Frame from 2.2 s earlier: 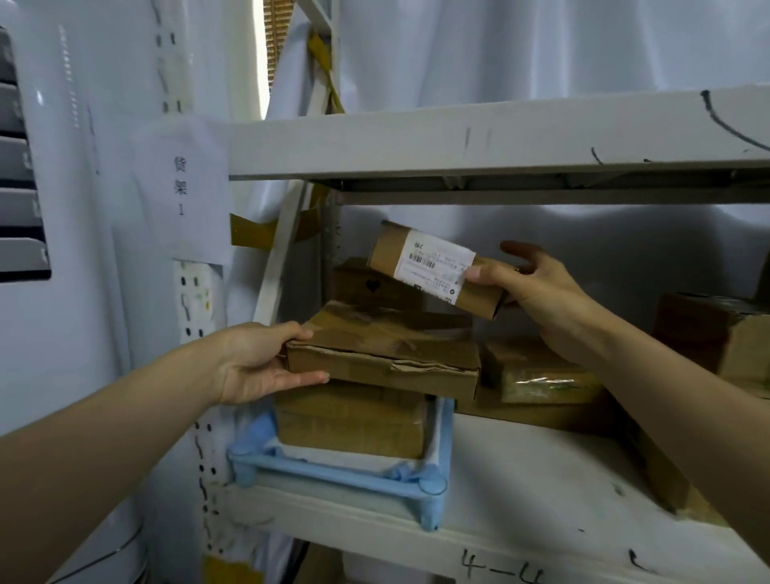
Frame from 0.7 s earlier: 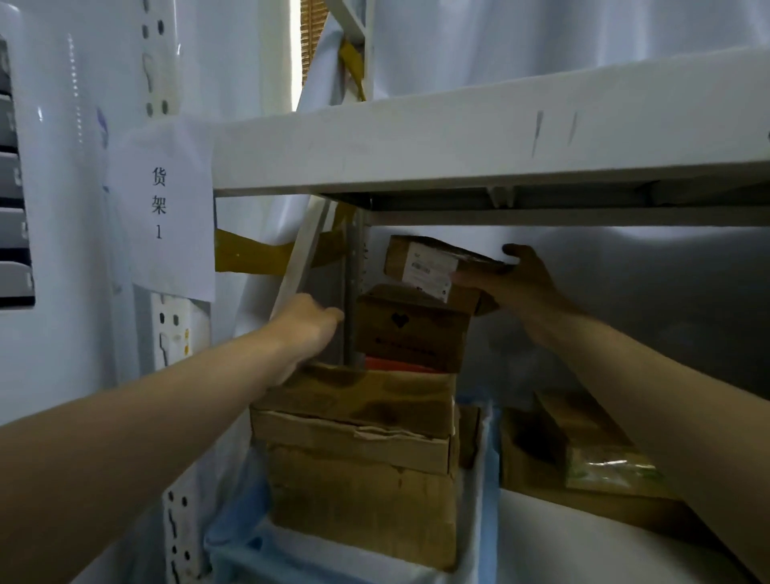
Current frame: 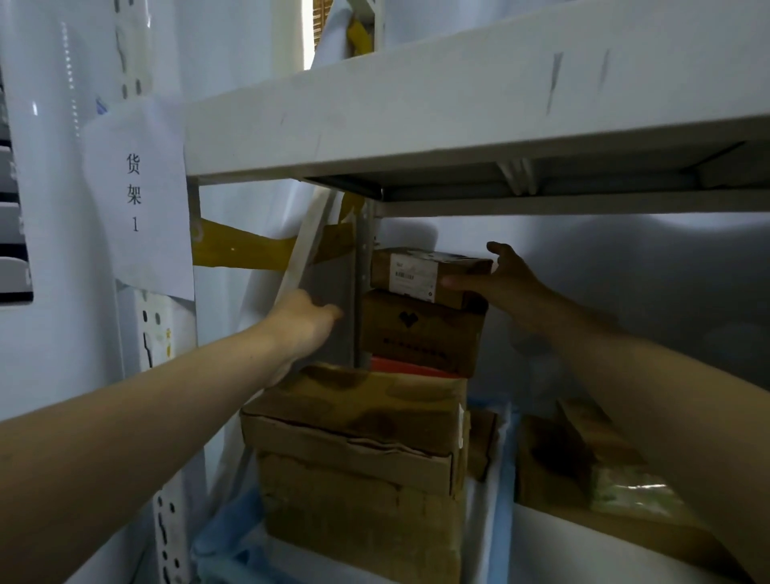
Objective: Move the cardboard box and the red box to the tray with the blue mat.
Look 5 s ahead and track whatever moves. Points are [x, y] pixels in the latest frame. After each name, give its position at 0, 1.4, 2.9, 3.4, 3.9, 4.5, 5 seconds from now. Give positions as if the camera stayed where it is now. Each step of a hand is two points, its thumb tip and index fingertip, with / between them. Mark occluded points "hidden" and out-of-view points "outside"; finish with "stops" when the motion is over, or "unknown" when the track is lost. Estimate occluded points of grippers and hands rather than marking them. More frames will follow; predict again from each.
flat cardboard box with clear and green tape: [626, 470] [653, 465] [569, 349] [584, 356] [541, 343] [388, 331] [266, 402]
long plain cardboard box: [590, 512] [590, 512] [635, 497] [634, 501] [654, 496] [684, 438] [692, 415]
left hand: [337, 304]/[319, 301] [626, 439]/[611, 466] [476, 313]/[477, 320] [482, 316]/[487, 328] [437, 306]/[444, 318] [323, 290]/[336, 306] [263, 327]/[282, 341]
right hand: [439, 279]/[486, 244] [693, 529]/[686, 429] [624, 518]/[617, 409] [629, 534]/[597, 430] [648, 529]/[603, 418] [645, 461]/[604, 342] [621, 410]/[633, 322]

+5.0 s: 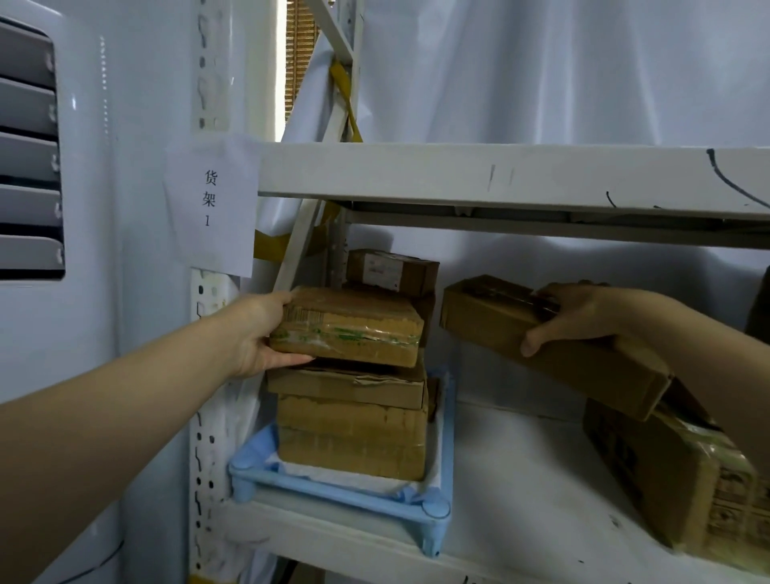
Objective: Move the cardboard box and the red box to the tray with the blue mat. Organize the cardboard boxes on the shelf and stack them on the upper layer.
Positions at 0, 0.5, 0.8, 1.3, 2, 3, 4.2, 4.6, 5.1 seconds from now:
flat cardboard box with clear and green tape: [349, 328] [350, 343] stops
long plain cardboard box: [551, 346] [501, 314] [416, 294] [362, 302] [350, 301] [333, 286] stops
small cardboard box with red stripe and stamp: [718, 360] [718, 360] [718, 360] [718, 360] [718, 360] [718, 360] outside outside outside
left hand: [300, 299]/[311, 310] [305, 303]/[298, 320] [290, 268]/[298, 296] [286, 246]/[293, 289] [295, 262]/[295, 294] [411, 348]/[408, 349] outside/[661, 338] outside/[659, 334] outside/[743, 373]
right hand: [519, 349]/[527, 303] [466, 310]/[476, 278] [393, 290]/[399, 257] [338, 282]/[350, 255] [431, 265]/[414, 279] [498, 389]/[518, 399] outside outside [745, 398]/outside

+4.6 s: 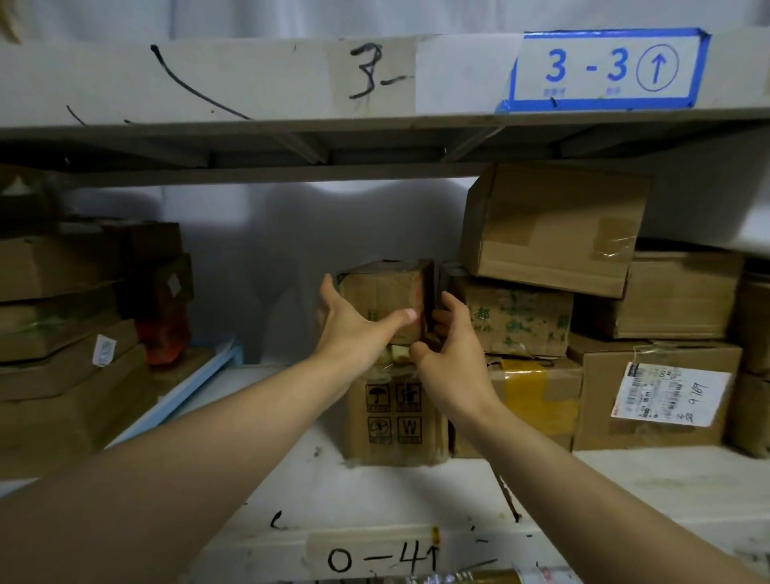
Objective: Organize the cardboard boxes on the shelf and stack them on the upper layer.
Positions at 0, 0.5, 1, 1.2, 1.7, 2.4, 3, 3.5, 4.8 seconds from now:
small cardboard box with red stripe and stamp: [385, 301] [406, 301] [376, 299] [352, 323] [231, 375] [133, 406] [68, 440] outside hidden
cardboard box with black handling symbols: [395, 409] [395, 409] [395, 409] [395, 409] [394, 379] [389, 379] [341, 379] [310, 379] outside
left hand: [417, 306]/[324, 267] [368, 253]/[378, 293] [330, 276]/[326, 313] [345, 300]/[337, 324] [210, 344]/[225, 365] [98, 372]/[131, 387] [21, 403]/[74, 416] outside unknown
right hand: [414, 347]/[443, 290] [367, 317]/[451, 263] [353, 316]/[457, 251] [336, 374]/[435, 270] [342, 400]/[453, 343] [345, 391]/[432, 351] [289, 420]/[371, 346] [237, 449]/[362, 309] unknown

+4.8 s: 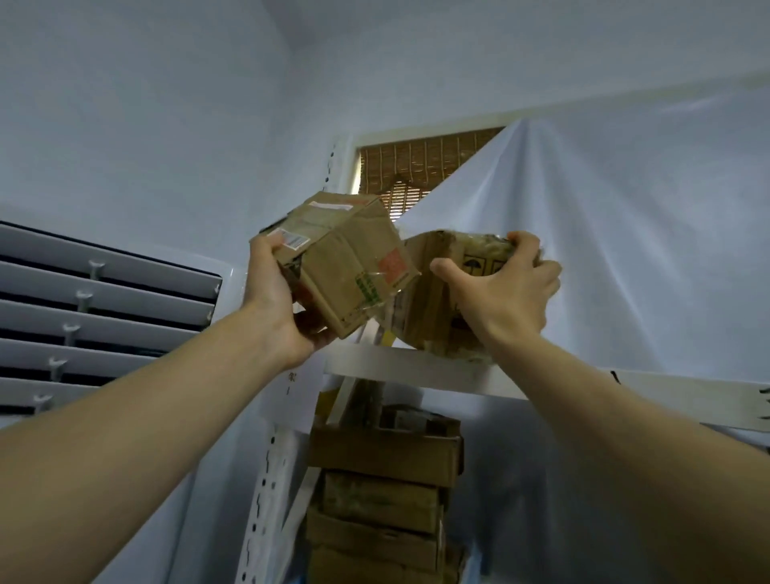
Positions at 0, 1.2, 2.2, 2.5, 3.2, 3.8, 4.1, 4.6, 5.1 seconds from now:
small cardboard box with red stripe and stamp: [340, 261] [396, 217] [373, 237] stops
cardboard box with black handling symbols: [448, 295] [386, 306] stops
left hand: [295, 235]/[331, 266] [346, 189]/[374, 215] [349, 244]/[353, 251] [347, 247]/[339, 246] [464, 352]/[448, 329] outside/[654, 575] outside/[735, 554] outside outside
right hand: [436, 257]/[509, 232] [387, 214]/[424, 178] [351, 248]/[391, 246] [373, 277]/[420, 261] [530, 395]/[535, 354] outside outside outside outside

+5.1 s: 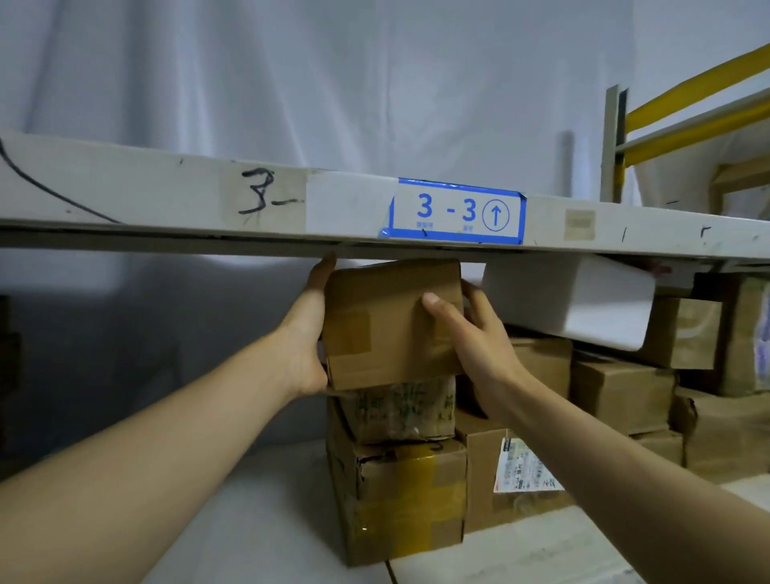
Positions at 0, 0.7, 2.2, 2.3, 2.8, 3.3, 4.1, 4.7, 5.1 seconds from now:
brown box with tape patches and blank white label: [392, 323] [206, 375] [178, 476] [168, 483] [18, 561] hidden hidden outside outside
long cardboard box with green print: [397, 409] [384, 391] [348, 375] [337, 371] [286, 378] [92, 382] outside outside outside
left hand: [344, 256]/[361, 302] [108, 332]/[168, 355] [80, 444]/[115, 465] [57, 447]/[96, 471] outside unknown
right hand: [428, 293]/[443, 277] [365, 388]/[407, 331] [338, 411]/[415, 349] [327, 409]/[409, 345] [318, 430]/[388, 354] [203, 504]/[295, 347] unknown

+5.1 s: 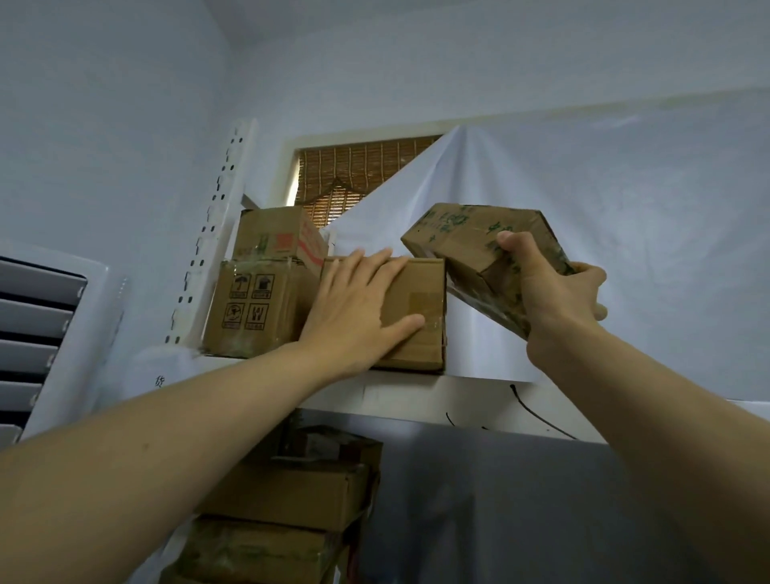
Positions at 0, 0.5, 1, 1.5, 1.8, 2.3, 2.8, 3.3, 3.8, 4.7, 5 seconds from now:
long cardboard box with green print: [484, 263] [453, 238] [393, 233] [378, 235] [372, 247] [372, 247] [372, 247] [372, 247] hidden hidden hidden
left hand: [424, 310]/[405, 248] [392, 314]/[370, 259] [337, 291]/[320, 239] [334, 291]/[312, 237] [333, 295]/[313, 245] [345, 300]/[316, 252] [441, 359]/[419, 314] outside outside outside outside
right hand: [504, 234]/[553, 262] [437, 207]/[504, 226] [349, 218]/[407, 202] [342, 237]/[393, 193] [341, 278]/[412, 248] [377, 316]/[412, 293] [477, 383]/[478, 352] outside outside outside outside

